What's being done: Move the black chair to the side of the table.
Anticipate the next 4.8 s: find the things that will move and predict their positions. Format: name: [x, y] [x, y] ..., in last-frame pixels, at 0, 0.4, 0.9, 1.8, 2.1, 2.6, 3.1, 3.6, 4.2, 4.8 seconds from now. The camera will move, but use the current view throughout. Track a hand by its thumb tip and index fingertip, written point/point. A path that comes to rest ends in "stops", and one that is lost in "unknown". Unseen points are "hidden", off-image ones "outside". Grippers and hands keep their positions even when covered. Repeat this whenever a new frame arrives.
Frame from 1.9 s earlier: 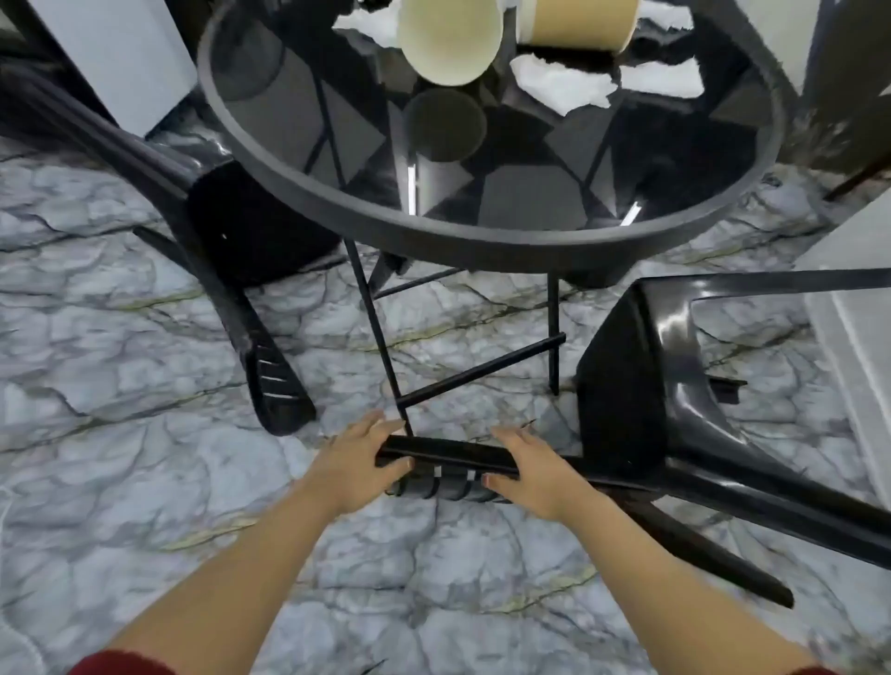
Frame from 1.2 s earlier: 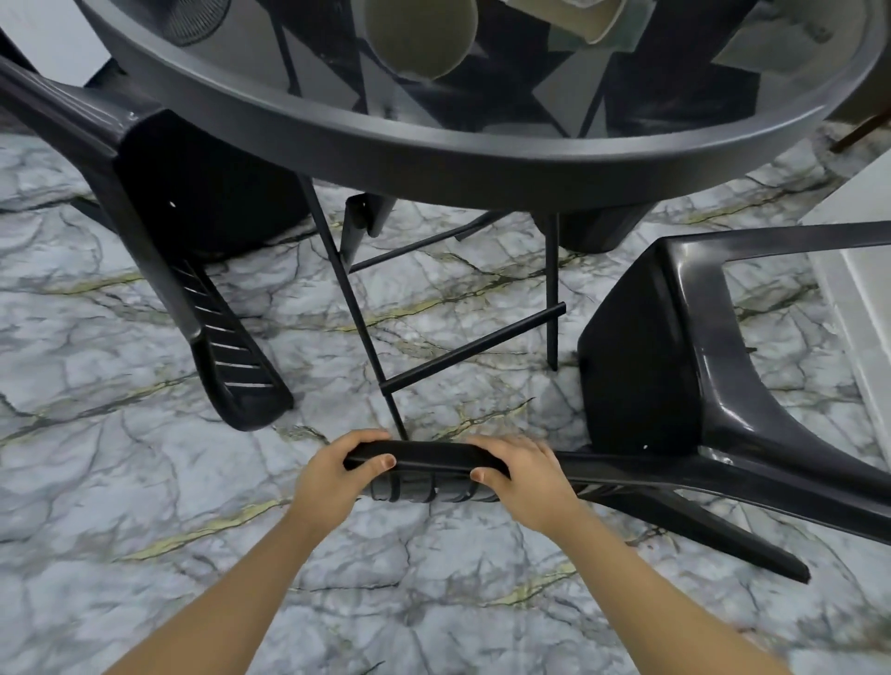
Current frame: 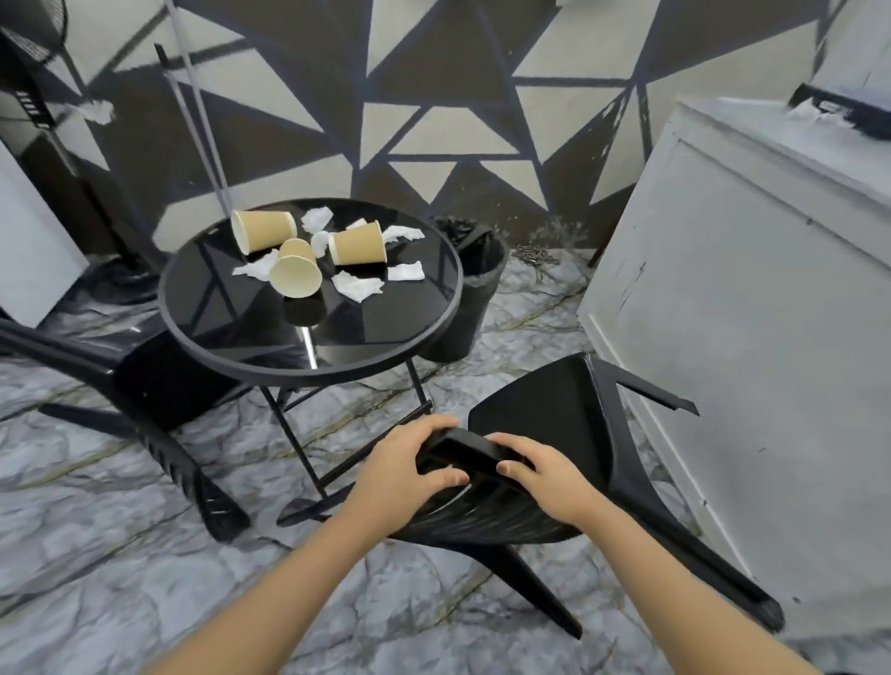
black plastic chair: [543, 480] [582, 497] [657, 499] [732, 504] [737, 484] [703, 424] [676, 351] [680, 347] [729, 363] [718, 352]
left hand: [465, 473]/[462, 423] [497, 528]/[493, 466] [665, 534]/[662, 459] [586, 484]/[596, 462] [601, 478]/[575, 449] [566, 371]/[547, 363] [520, 308]/[538, 296] [541, 288]/[554, 274] [615, 327]/[621, 317] [605, 312]/[603, 303]
right hand: [498, 464]/[480, 440] [589, 459]/[574, 432] [653, 454]/[681, 408] [875, 450]/[890, 416] [882, 443]/outside [820, 340]/[864, 318] [788, 254]/[817, 242] [758, 250]/[778, 241] [772, 262]/[763, 254] [756, 257]/[756, 249]

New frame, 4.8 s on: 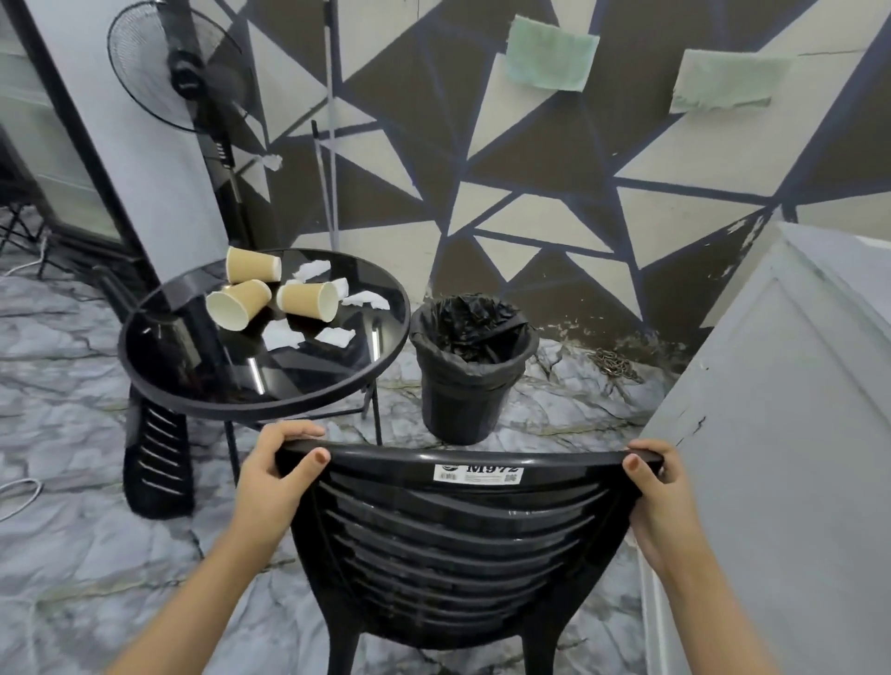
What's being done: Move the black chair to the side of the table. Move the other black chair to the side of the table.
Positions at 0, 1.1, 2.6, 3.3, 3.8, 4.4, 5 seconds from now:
black plastic chair: [452, 571] [397, 423] [447, 420] [452, 452] [443, 457] [423, 455] [423, 455]
left hand: [323, 448]/[325, 436] [291, 413]/[272, 405] [384, 435]/[354, 428] [387, 484]/[369, 464] [384, 495]/[347, 446] outside outside
right hand: [622, 460]/[630, 449] [488, 318]/[491, 306] [551, 359]/[540, 352] [542, 369]/[539, 355] [491, 356]/[483, 337] [133, 667]/[136, 612] [56, 606]/[74, 579]

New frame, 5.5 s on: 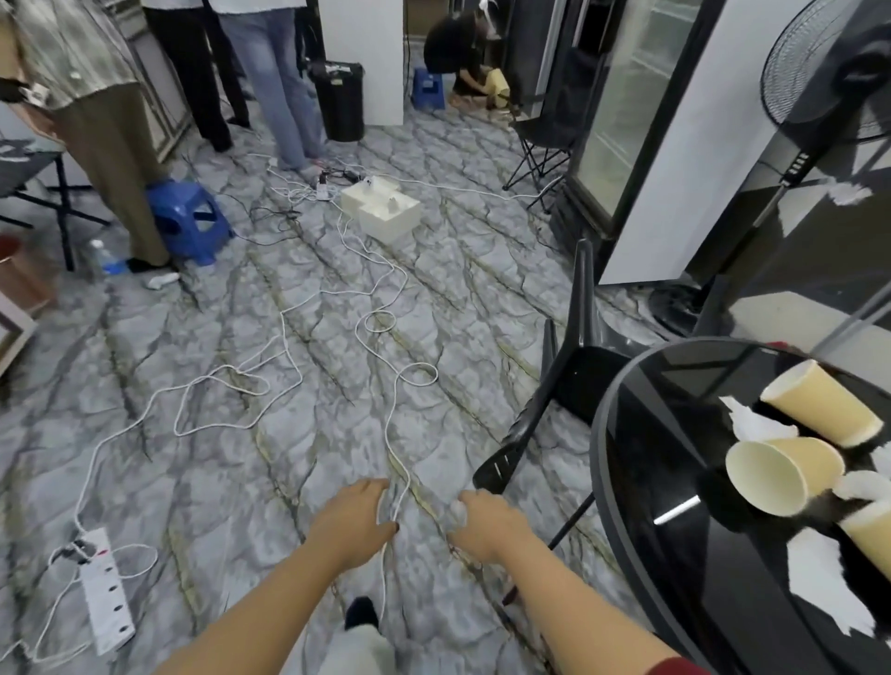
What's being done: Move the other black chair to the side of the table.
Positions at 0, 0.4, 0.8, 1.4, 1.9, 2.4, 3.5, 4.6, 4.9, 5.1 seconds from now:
black plastic chair: [574, 376] [574, 376] [574, 376] [574, 376] [574, 376] [574, 376] [584, 368] [577, 309] [571, 286] [570, 268]
left hand: [401, 515]/[389, 472] [391, 379]/[390, 354] [402, 303]/[407, 286] [506, 247]/[513, 240] [566, 249]/[585, 249] [554, 268]/[575, 278] [546, 371]/[555, 384] [540, 276]/[556, 279] [546, 250]/[558, 249] [553, 219]/[561, 217]
right hand: [447, 528]/[459, 495] [433, 398]/[450, 392] [443, 322]/[455, 328] [533, 265]/[550, 272] [576, 268]/[595, 283] [552, 292]/[562, 311] [541, 390]/[551, 399] [530, 297]/[537, 288] [545, 258]/[551, 247] [553, 227]/[555, 214]

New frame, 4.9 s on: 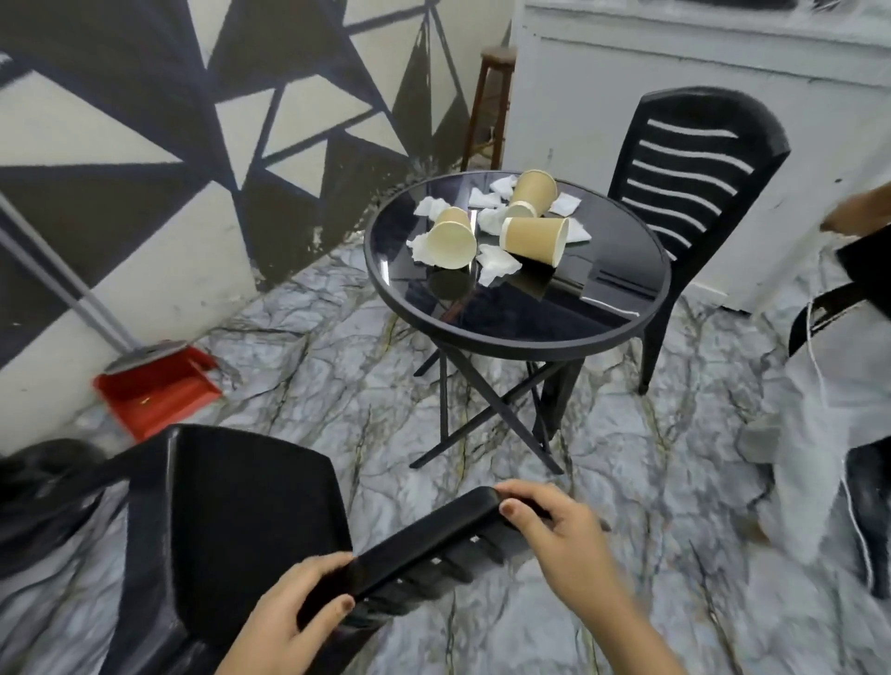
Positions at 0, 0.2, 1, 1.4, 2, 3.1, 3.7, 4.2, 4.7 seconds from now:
black plastic chair: [271, 585] [255, 604] outside outside outside [219, 587] [268, 416] [197, 378] [207, 382]
left hand: [354, 604]/[363, 561] [392, 564]/[406, 527] outside unknown
right hand: [502, 500]/[490, 495] [447, 524]/[443, 521] outside outside outside [435, 427]/[460, 430] [450, 392]/[470, 389] [351, 353]/[408, 315] [321, 373]/[355, 369]

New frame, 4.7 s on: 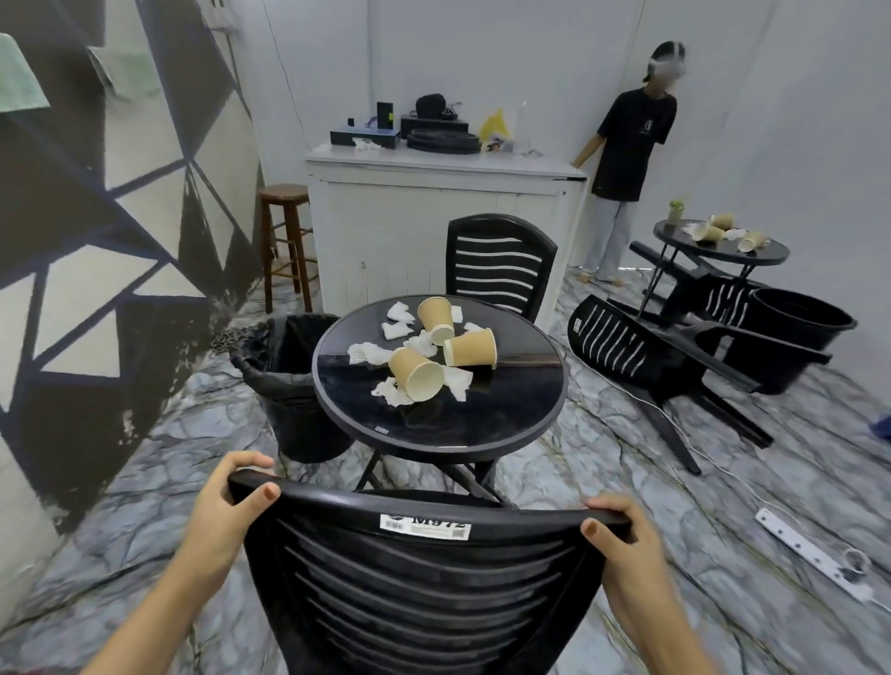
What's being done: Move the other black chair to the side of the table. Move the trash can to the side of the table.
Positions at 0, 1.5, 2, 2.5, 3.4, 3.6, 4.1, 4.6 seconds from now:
black plastic chair: [425, 619] [364, 571] [368, 578] [363, 570] [360, 580] [367, 577] [365, 582] [363, 475]
left hand: [287, 484]/[275, 472] [177, 403]/[207, 389] [136, 443]/[178, 429] [138, 434]/[182, 417] [129, 451]/[174, 434] [132, 451]/[175, 434] [143, 455]/[171, 415] outside
right hand: [576, 527]/[585, 510] [394, 582]/[395, 570] [397, 568]/[388, 546] [353, 589]/[365, 569] [378, 607]/[365, 586] [364, 608]/[363, 587] [265, 469]/[267, 442] [9, 462]/[43, 412]

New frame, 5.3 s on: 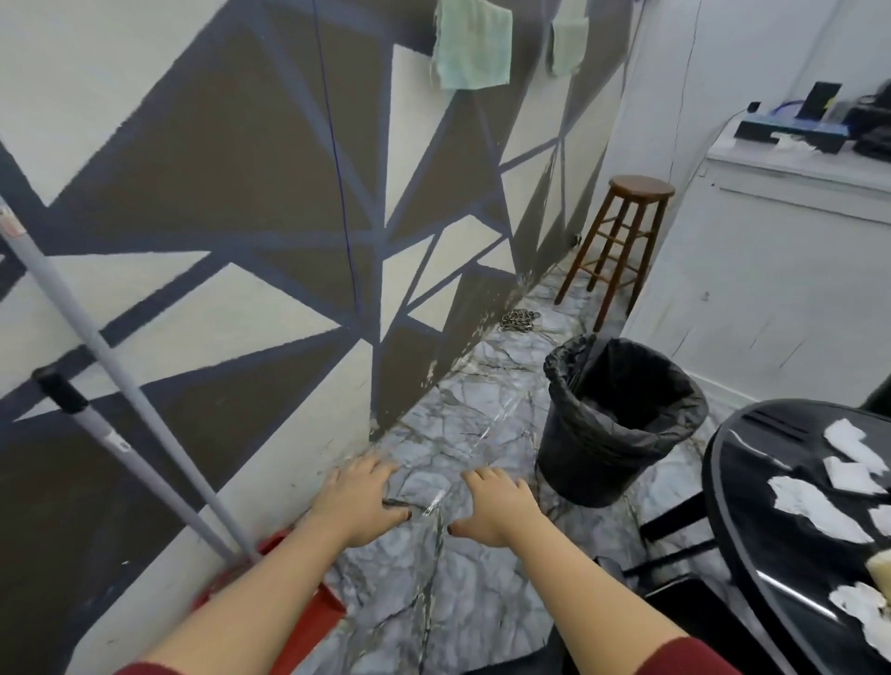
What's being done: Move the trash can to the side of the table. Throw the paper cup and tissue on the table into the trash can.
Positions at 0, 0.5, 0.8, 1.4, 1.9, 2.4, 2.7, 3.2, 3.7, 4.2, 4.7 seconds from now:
brown paper cup: [881, 573] [881, 573] [881, 573] [881, 573] [881, 573] [881, 573] [881, 573] [881, 573] [881, 573] outside outside
crumpled white tissue: [817, 508] [817, 508] [817, 508] [817, 508] [817, 508] [817, 508] [817, 508] [817, 508] [817, 508] [821, 516] [821, 481]
left hand: [410, 506]/[399, 456] [429, 470]/[416, 441] [427, 424]/[423, 401] [488, 391]/[488, 378] [577, 362]/[583, 354] [655, 360]/[673, 357] [691, 383]/[716, 385] [812, 468]/[850, 475] [849, 526]/outside [816, 530]/[861, 545] [831, 501]/[859, 504]
right hand: [446, 523]/[462, 467] [452, 491]/[467, 452] [459, 437]/[484, 414] [506, 411]/[533, 402] [589, 380]/[616, 372] [669, 368]/[706, 373] [710, 395]/[762, 408] [849, 495]/outside outside [858, 569]/outside outside

